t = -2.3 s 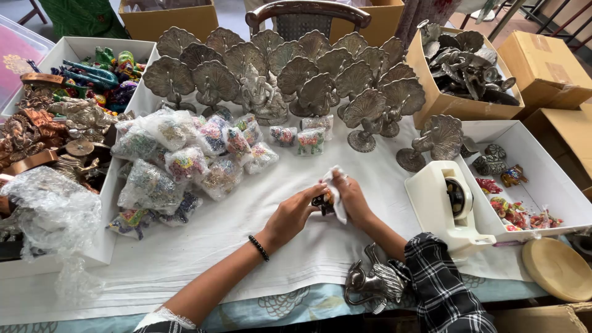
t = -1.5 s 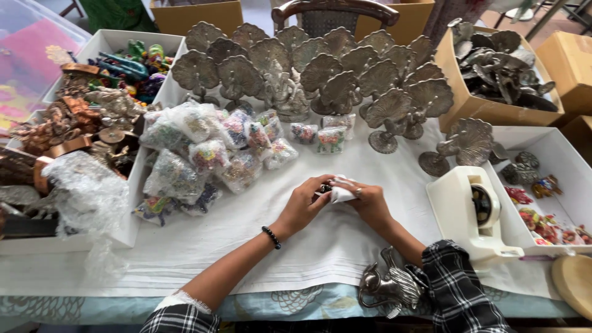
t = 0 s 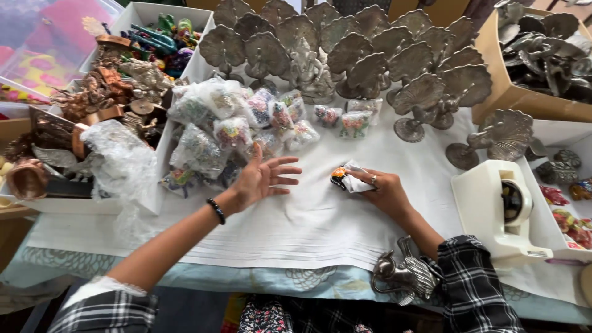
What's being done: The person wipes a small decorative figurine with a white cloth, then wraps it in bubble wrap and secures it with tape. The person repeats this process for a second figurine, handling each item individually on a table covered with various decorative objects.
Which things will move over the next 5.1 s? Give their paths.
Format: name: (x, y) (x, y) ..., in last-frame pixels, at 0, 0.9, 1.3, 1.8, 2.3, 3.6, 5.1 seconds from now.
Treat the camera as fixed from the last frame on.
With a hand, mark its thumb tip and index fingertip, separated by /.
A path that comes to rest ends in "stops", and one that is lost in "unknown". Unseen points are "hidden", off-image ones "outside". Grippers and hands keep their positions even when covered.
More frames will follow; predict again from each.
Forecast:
white wiping cloth: (357, 180) (355, 184) (366, 173) (362, 186) (374, 174) (362, 178) (356, 170)
left hand: (256, 143)/(297, 161) (332, 191)/(340, 167) (338, 184)/(333, 186) (341, 195)/(333, 176) (337, 188)/(334, 172) (337, 186)/(332, 172) (337, 191)/(335, 174)
right hand: (354, 193)/(349, 170) (358, 196)/(345, 174) (367, 182)/(359, 168) (356, 192)/(353, 183) (365, 175)/(370, 166) (353, 195)/(350, 186) (356, 189)/(353, 180)

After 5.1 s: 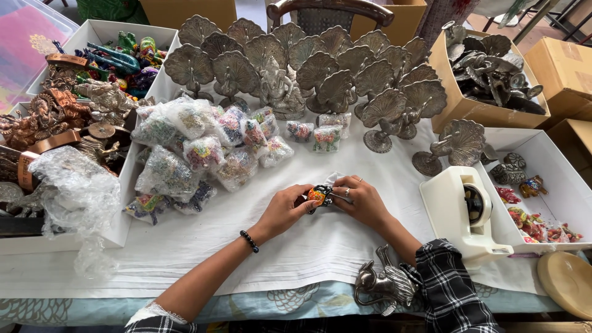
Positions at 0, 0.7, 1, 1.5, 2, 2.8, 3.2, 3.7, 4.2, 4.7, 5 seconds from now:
black and orange elephant figurine: (318, 196) (316, 194) (314, 193) (312, 192) (312, 197) (322, 202) (321, 201) (320, 200) (324, 197) (326, 203) (328, 207)
white wiping cloth: (333, 182) (309, 196) (316, 196) (333, 194) (330, 193) (332, 193) (314, 205) (342, 190) (336, 198) (315, 199) (337, 194)
left hand: (316, 204)/(313, 188) (297, 200)/(306, 195) (308, 197)/(316, 194) (309, 198)/(312, 184) (316, 206)/(309, 195) (314, 197)/(305, 209) (303, 189)/(303, 210) (303, 188)/(302, 209) (314, 198)/(304, 207) (303, 186)/(295, 216) (312, 196)/(306, 207)
right hand: (334, 201)/(331, 193) (316, 226)/(303, 201) (334, 204)/(316, 196) (332, 207)/(334, 183) (334, 203)/(328, 181) (327, 214)/(335, 202) (325, 225)/(308, 198) (341, 193)/(337, 178) (331, 209)/(328, 193) (332, 213)/(315, 191) (337, 193)/(331, 193)

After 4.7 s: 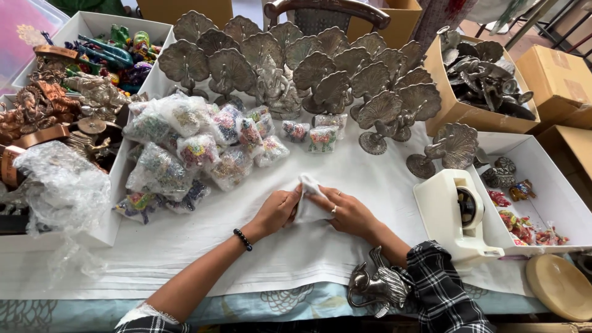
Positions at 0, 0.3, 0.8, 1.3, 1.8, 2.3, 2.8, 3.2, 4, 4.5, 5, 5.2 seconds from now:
black and orange elephant figurine: (321, 204) (323, 208) (320, 237) (316, 214) (312, 194) (319, 200) (320, 195) (322, 191) (316, 197) stops
white wiping cloth: (310, 200) (331, 195) (345, 175) (315, 205) (350, 187) (328, 191) (300, 203) (328, 187) (342, 177) (310, 203) (328, 188) (327, 192)
left hand: (299, 187)/(289, 217) (307, 196)/(301, 208) (318, 263)/(327, 225) (304, 196)/(301, 220) (298, 189)/(293, 224) (311, 202)/(311, 215) (302, 193)/(298, 223) (307, 198)/(301, 219) (305, 195)/(298, 216) (301, 196)/(309, 205) (312, 201)/(307, 210) (311, 200)/(308, 211)
right hand: (326, 214)/(310, 192) (332, 194)/(326, 194) (363, 171)/(356, 160) (322, 218)/(311, 202) (356, 189)/(347, 181) (330, 205)/(328, 204) (321, 213)/(316, 203) (329, 202)/(326, 187) (359, 183)/(356, 195) (321, 234)/(313, 204) (340, 191)/(332, 196) (334, 193)/(328, 198)

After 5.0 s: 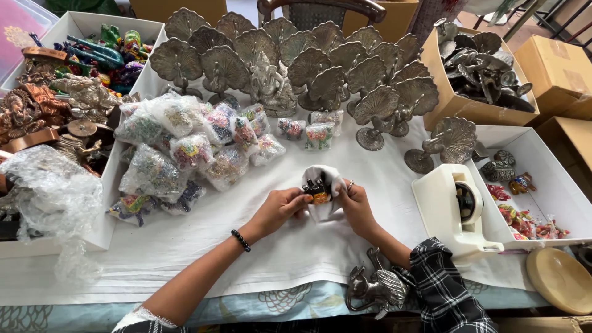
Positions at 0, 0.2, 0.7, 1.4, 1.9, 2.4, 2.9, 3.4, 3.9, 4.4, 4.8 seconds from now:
white wiping cloth: (325, 185) (325, 189) (310, 192) (321, 187) (311, 198) (324, 193) (335, 182) (311, 193) (339, 173) (319, 195) (331, 183)
left hand: (308, 198)/(304, 207) (307, 197)/(305, 208) (300, 194)/(302, 210) (310, 203)/(305, 214) (292, 185)/(297, 201) (281, 170)/(308, 194) (301, 193)/(305, 187) (294, 188)/(303, 188) (304, 194)/(303, 201) (298, 188)/(306, 201) (305, 198)/(307, 205)
right hand: (337, 187)/(329, 193) (331, 189)/(326, 195) (319, 210)/(312, 194) (330, 189)/(321, 191) (320, 211)/(311, 193) (327, 209)/(325, 182) (331, 192)/(328, 188) (326, 211)/(309, 187) (346, 179)/(337, 173) (320, 207)/(319, 183) (330, 195)/(329, 193)

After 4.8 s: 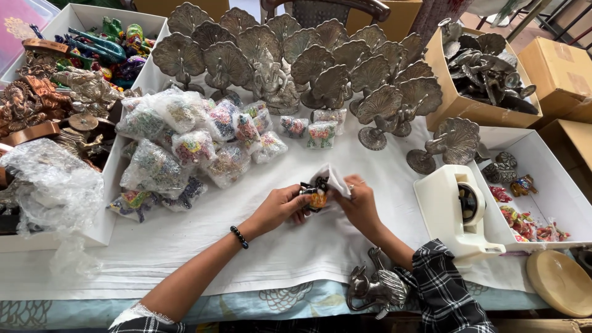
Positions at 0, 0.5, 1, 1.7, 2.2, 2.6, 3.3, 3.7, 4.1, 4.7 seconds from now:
white wiping cloth: (333, 182) (323, 193) (330, 187) (308, 201) (337, 186) (309, 197) (341, 178) (319, 201) (335, 195) (322, 201)
left hand: (307, 196)/(309, 204) (302, 191)/(310, 200) (309, 202)/(307, 202) (299, 199)/(305, 194) (303, 196)/(306, 195) (296, 198)/(301, 192) (297, 187)/(302, 190) (301, 192)/(306, 198) (310, 207)/(310, 187) (304, 200)/(308, 183)
right hand: (332, 194)/(331, 192) (321, 207)/(320, 180) (332, 192)/(329, 192) (321, 224)/(305, 194) (344, 194)/(338, 177) (320, 215)/(310, 186) (340, 187)/(337, 174) (313, 214)/(310, 184) (322, 202)/(319, 187) (322, 202)/(315, 193)

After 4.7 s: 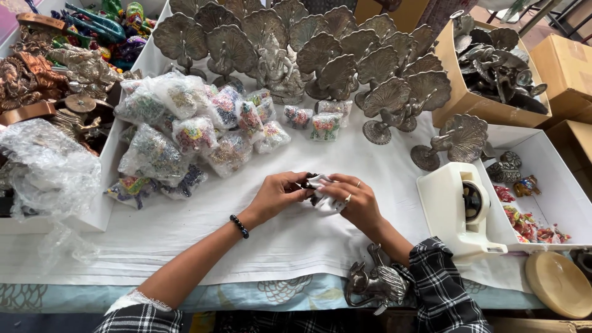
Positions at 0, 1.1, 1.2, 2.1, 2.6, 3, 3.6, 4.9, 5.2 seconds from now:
black and orange elephant figurine: (312, 189) (317, 190) (318, 191) (307, 193) (316, 192) (315, 189) (319, 207) (309, 197) (313, 186)
white wiping cloth: (327, 195) (338, 200) (339, 201) (317, 190) (342, 183) (349, 174) (330, 195) (310, 185) (295, 197)
left hand: (308, 194)/(313, 176) (312, 200)/(320, 176) (312, 200)/(320, 177) (310, 195)/(312, 168) (317, 205)/(313, 179) (309, 190)/(309, 168) (303, 207)/(311, 191) (302, 193)/(319, 179) (289, 164)/(322, 176)
right hand: (326, 196)/(321, 187) (334, 202)/(330, 187) (333, 203)/(330, 187) (327, 203)/(311, 188) (342, 192)/(331, 179) (352, 184)/(342, 171) (342, 202)/(324, 189) (321, 206)/(311, 197) (315, 213)/(300, 207)

